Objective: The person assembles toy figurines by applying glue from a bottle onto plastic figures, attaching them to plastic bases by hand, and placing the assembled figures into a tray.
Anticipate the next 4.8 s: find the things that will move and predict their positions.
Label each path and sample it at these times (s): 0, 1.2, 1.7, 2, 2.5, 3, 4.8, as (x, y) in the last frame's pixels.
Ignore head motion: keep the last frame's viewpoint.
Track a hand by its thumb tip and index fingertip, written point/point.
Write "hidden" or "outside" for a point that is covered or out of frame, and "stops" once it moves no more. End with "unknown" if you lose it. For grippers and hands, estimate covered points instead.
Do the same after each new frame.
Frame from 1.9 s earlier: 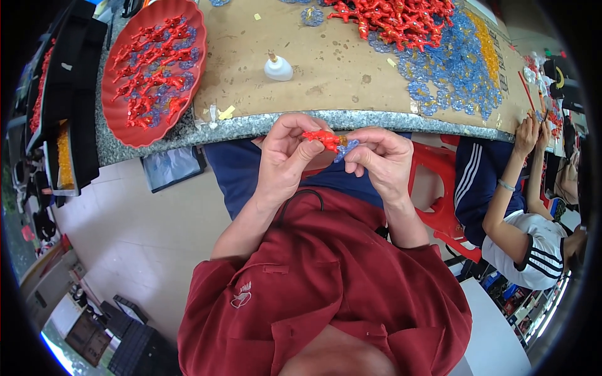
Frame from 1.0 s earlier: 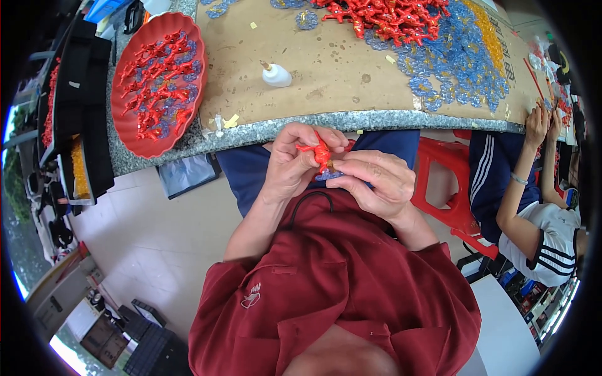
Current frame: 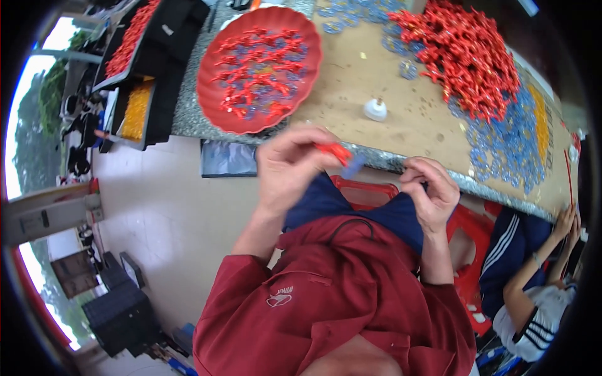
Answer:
white glue bottle: (375, 110) (375, 108) (448, 147) (469, 161) (475, 165) (463, 160) (432, 179)
left hand: (328, 154)/(326, 135) (311, 102)/(314, 87) (408, 84)/(402, 68) (435, 89)/(433, 71) (439, 88)/(436, 72) (418, 75)/(419, 73) (357, 144)/(375, 137)
right hand: (402, 181)/(410, 162) (375, 125)/(387, 98) (435, 149)/(449, 133) (455, 164)/(472, 148) (464, 167)/(479, 149) (457, 159)/(470, 141) (412, 185)/(427, 163)

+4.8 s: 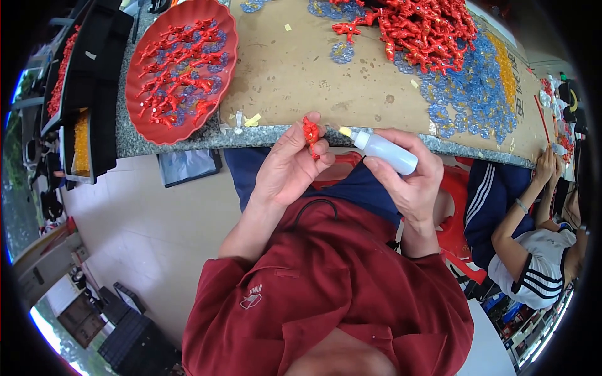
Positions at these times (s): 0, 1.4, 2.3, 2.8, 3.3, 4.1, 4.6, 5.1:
white glue bottle: (386, 152) (403, 148) (307, 82) stops
red plastic figure: (310, 134) (315, 135) (306, 148) (337, 142) (335, 149) (338, 166) (337, 172) (343, 174)
translucent blue base: (342, 53) (342, 53) (342, 60) (363, 145) (364, 164) (362, 180) (358, 189) (363, 187)
left hand: (296, 126)/(316, 114) (299, 127)/(320, 115) (289, 144)/(304, 132) (324, 135)/(343, 127) (334, 159)/(332, 137) (340, 177)/(333, 165) (336, 180)/(333, 171) (345, 175)/(349, 168)
right hand: (365, 161)/(379, 133) (381, 154)/(390, 127) (358, 53)/(349, 40) (365, 152)/(357, 124) (366, 162)/(363, 146) (355, 182)/(361, 162) (349, 189)/(359, 176) (356, 182)/(361, 172)

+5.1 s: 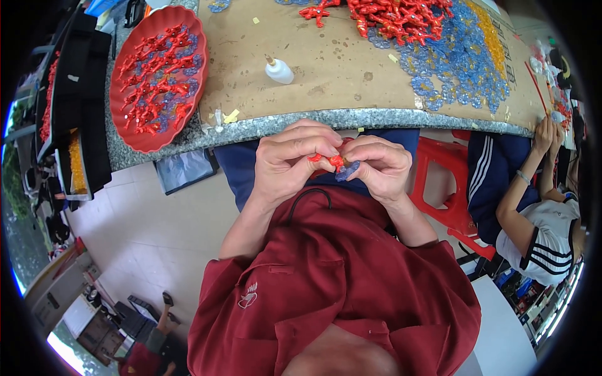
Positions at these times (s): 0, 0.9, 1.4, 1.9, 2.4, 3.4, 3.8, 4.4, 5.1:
white glue bottle: (278, 70) (278, 70) (345, 72) (381, 89) (368, 142) (363, 149) (375, 121) (281, 66) (281, 66)
red plastic figure: (330, 161) (160, 121) (170, 114) (170, 114) (170, 114) (170, 114) (170, 114) hidden hidden
red plastic figure: (314, 13) (314, 13) (317, 13) (318, 70) (286, 124) (297, 125) (294, 124) (278, 126) (342, 123)
left hand: (332, 161)/(334, 153) (162, 125)/(151, 113) (307, 28)/(302, 13) (320, 72)/(317, 48) (274, 124)/(295, 120) (281, 122)/(305, 119) (280, 123)/(297, 121) (270, 130)/(282, 120) (329, 124)/(346, 116)
right hand: (344, 168)/(348, 157) (328, 96)/(328, 74) (336, 85)/(348, 61) (363, 98)/(375, 73) (346, 149)/(362, 115) (344, 160)/(354, 129) (354, 131)/(365, 99) (333, 68)/(332, 44) (378, 120)/(384, 102)

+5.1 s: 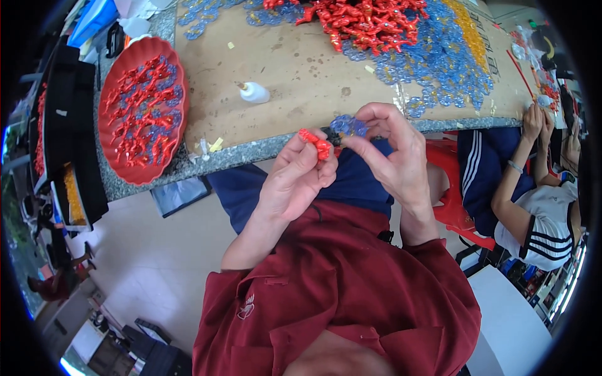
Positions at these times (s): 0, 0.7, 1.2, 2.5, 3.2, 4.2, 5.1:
white glue bottle: (254, 92) (254, 92) (254, 92) (254, 92) (254, 92) (254, 92) (322, 93)
red plastic figure: (317, 144) (313, 159) (320, 168) (315, 177) (313, 186) (286, 175) hidden
translucent blue base: (348, 126) (338, 174) (344, 181) (335, 187) (329, 200) (309, 183) hidden
left hand: (305, 146)/(321, 135) (308, 163)/(314, 150) (319, 174)/(315, 157) (319, 185)/(311, 166) (316, 188)/(314, 180) (281, 178)/(279, 166) (287, 60)/(274, 50)
right hand: (354, 135)/(358, 116) (341, 189)/(341, 163) (351, 180)/(359, 166) (330, 194)/(344, 173) (330, 199)/(336, 186) (310, 182)/(311, 162) (310, 107)/(318, 79)

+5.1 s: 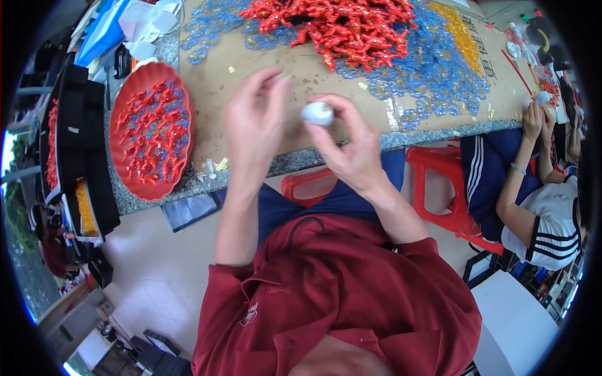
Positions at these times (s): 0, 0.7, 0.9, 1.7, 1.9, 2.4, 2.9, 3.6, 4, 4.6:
white glue bottle: (318, 113) (358, 134) (357, 162) (349, 175) (345, 177) (326, 117) (298, 105) stops
red plastic figure: hidden (288, 127) (283, 154) (284, 153) (285, 152) (280, 159) (287, 165) (329, 158) (330, 169) (335, 176)
translucent blue base: hidden hidden hidden hidden hidden hidden hidden (355, 161) (353, 179) (351, 186)
left hand: (286, 83)/(274, 73) (275, 122)/(286, 109) (269, 153)/(283, 138) (269, 155)/(284, 143) (270, 154)/(285, 142) (267, 163)/(276, 146) (278, 173)/(281, 153) (318, 163)/(329, 146) (329, 176)/(327, 157) (333, 183)/(329, 171)
right hand: (309, 126)/(315, 100) (342, 145)/(353, 118) (337, 171)/(348, 141) (331, 185)/(340, 156) (329, 187)/(336, 159) (320, 127)/(323, 102) (403, 124)/(404, 108) (360, 175)/(351, 153) (358, 180)/(356, 165) (352, 187)/(356, 174)

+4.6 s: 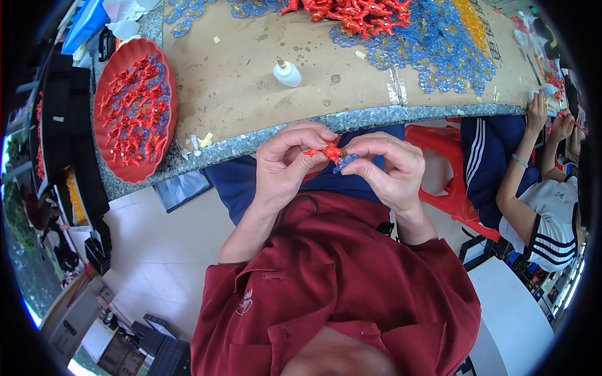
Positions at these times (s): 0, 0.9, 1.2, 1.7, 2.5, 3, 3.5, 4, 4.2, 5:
white glue bottle: (287, 74) (287, 74) (287, 74) (287, 74) (354, 85) (347, 85) (344, 119) (352, 139) (350, 138) (357, 141)
red plastic figure: (327, 152) (319, 169) (318, 172) (144, 129) hidden hidden hidden hidden hidden hidden
translucent blue base: (345, 164) (334, 179) (334, 182) (162, 136) hidden hidden hidden hidden hidden hidden
red plastic figure: hidden hidden hidden hidden (309, 6) (304, 92) (275, 112) (277, 126) (278, 127) hidden
left hand: (324, 160)/(321, 146) (316, 165)/(322, 162) (314, 169)/(319, 165) (154, 136)/(139, 122) (311, 13)/(305, 3) (289, 95)/(291, 84) (270, 121)/(265, 99) (261, 128)/(283, 103) (262, 129)/(286, 103) unknown
right hand: (346, 165)/(351, 150) (331, 181)/(339, 164) (328, 185)/(336, 167) (327, 122)/(330, 95) (342, 95)/(354, 71) (328, 92)/(340, 65) (329, 130)/(340, 98) (332, 150)/(343, 114) (330, 148)/(341, 114) (334, 153)/(344, 119)

